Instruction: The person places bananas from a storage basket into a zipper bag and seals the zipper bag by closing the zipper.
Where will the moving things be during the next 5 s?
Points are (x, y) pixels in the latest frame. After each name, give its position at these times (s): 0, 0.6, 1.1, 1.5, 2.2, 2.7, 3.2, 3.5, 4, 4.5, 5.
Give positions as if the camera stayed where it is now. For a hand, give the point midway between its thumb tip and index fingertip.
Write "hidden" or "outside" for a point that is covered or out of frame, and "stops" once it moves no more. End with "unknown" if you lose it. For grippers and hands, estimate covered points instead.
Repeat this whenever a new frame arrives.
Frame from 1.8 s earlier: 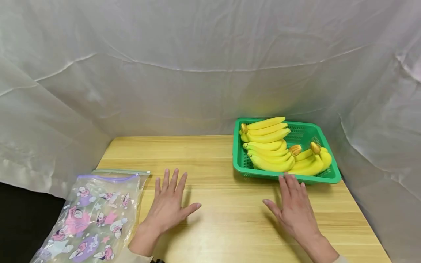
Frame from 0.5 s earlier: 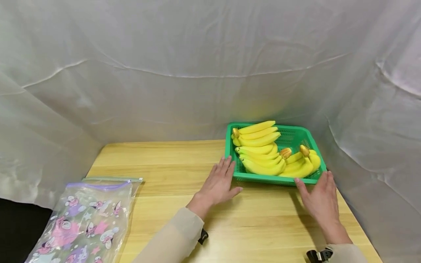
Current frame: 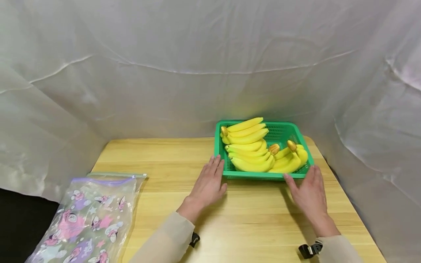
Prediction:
green plastic basket: (264, 150) (237, 150) (223, 147) stops
purple zipper bag with pink cartoon print: (84, 223) (84, 223) (84, 223) (84, 223) (84, 223) (84, 223) (84, 223) (82, 226) (84, 226) (95, 224) (122, 223)
zipper bag with green monster print: (115, 176) (115, 176) (115, 176) (115, 176) (115, 176) (115, 176) (115, 176) (115, 176) (115, 176) (101, 196) (84, 220)
yellow banana bunch: (252, 161) (225, 159) (212, 158) stops
yellow banana bunch: (290, 160) (263, 156) (248, 154) stops
left hand: (226, 171) (200, 173) (186, 170) (184, 168) (183, 170) (164, 174) (142, 187) (143, 190) (138, 190) (147, 191) (180, 203)
right hand: (302, 170) (276, 166) (262, 165) (261, 164) (261, 165) (256, 173) stops

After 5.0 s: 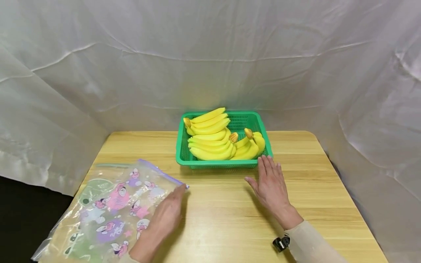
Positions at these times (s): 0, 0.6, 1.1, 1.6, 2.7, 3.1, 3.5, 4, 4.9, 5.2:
purple zipper bag with pink cartoon print: (125, 212) (166, 215) (166, 216) (169, 218) (200, 214) (200, 213) (200, 213) (199, 213) (195, 210) (207, 210)
zipper bag with green monster print: (89, 208) (112, 215) (112, 216) (116, 206) (110, 207) stops
left hand: (181, 194) (223, 232) (191, 216) (187, 225) (222, 219) (224, 216) (226, 211) (231, 198) (238, 198) (245, 197)
right hand: (255, 168) (255, 168) (255, 168) (255, 168) (255, 170) (252, 182) (247, 191) (249, 194) stops

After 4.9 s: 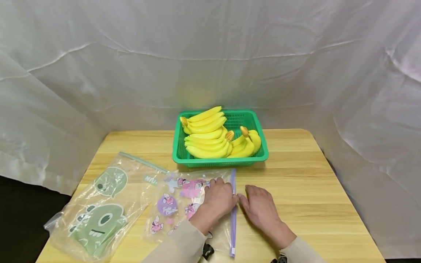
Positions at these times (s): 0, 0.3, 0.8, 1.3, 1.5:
purple zipper bag with pink cartoon print: (192, 208) (203, 207) (235, 201) (208, 187) (196, 192)
left hand: (234, 195) (241, 195) (230, 179) (183, 171) (182, 177)
right hand: (245, 191) (246, 192) (266, 173) (233, 156) (212, 157)

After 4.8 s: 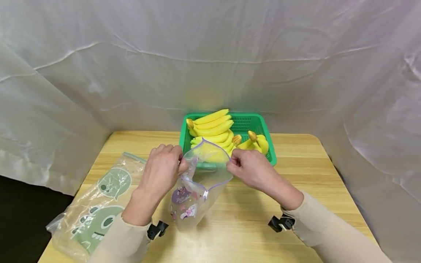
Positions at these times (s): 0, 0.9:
right hand: (235, 166) (248, 138)

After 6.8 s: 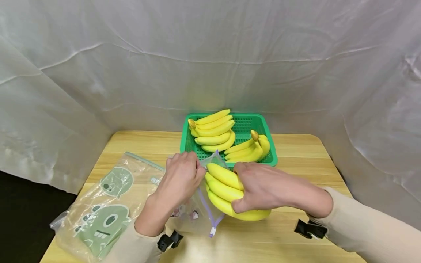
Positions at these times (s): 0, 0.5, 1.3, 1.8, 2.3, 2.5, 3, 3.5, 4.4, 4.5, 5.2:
purple zipper bag with pink cartoon print: (197, 205) (192, 204) (205, 202) (206, 200) (200, 198) (200, 198) (204, 187) (212, 183) stops
yellow banana bunch: (234, 194) (230, 207) (232, 182) (228, 180) (223, 186) (217, 200) (202, 195) (211, 196) stops
left hand: (197, 170) (201, 170) (213, 182) (216, 182) (209, 173) (208, 169) (198, 165) (184, 166) (181, 147) (183, 151) (181, 167)
right hand: (241, 194) (237, 205) (235, 170) (230, 169) (222, 172) (216, 174) (234, 174) (244, 161) (236, 163) stops

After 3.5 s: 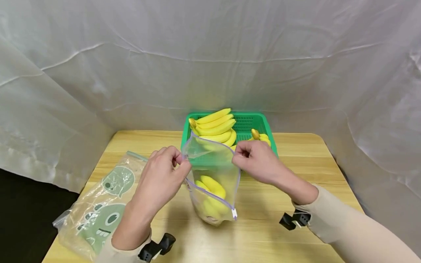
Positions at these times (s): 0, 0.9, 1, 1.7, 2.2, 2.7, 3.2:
yellow banana bunch: (261, 139) (261, 139) (261, 139) (261, 139) (261, 139) (248, 148) (245, 145)
left hand: (183, 166) (181, 147) (183, 150) (181, 167) (182, 169) stops
right hand: (243, 161) (236, 163) (236, 163) (236, 163) (255, 142) (269, 142) (263, 142)

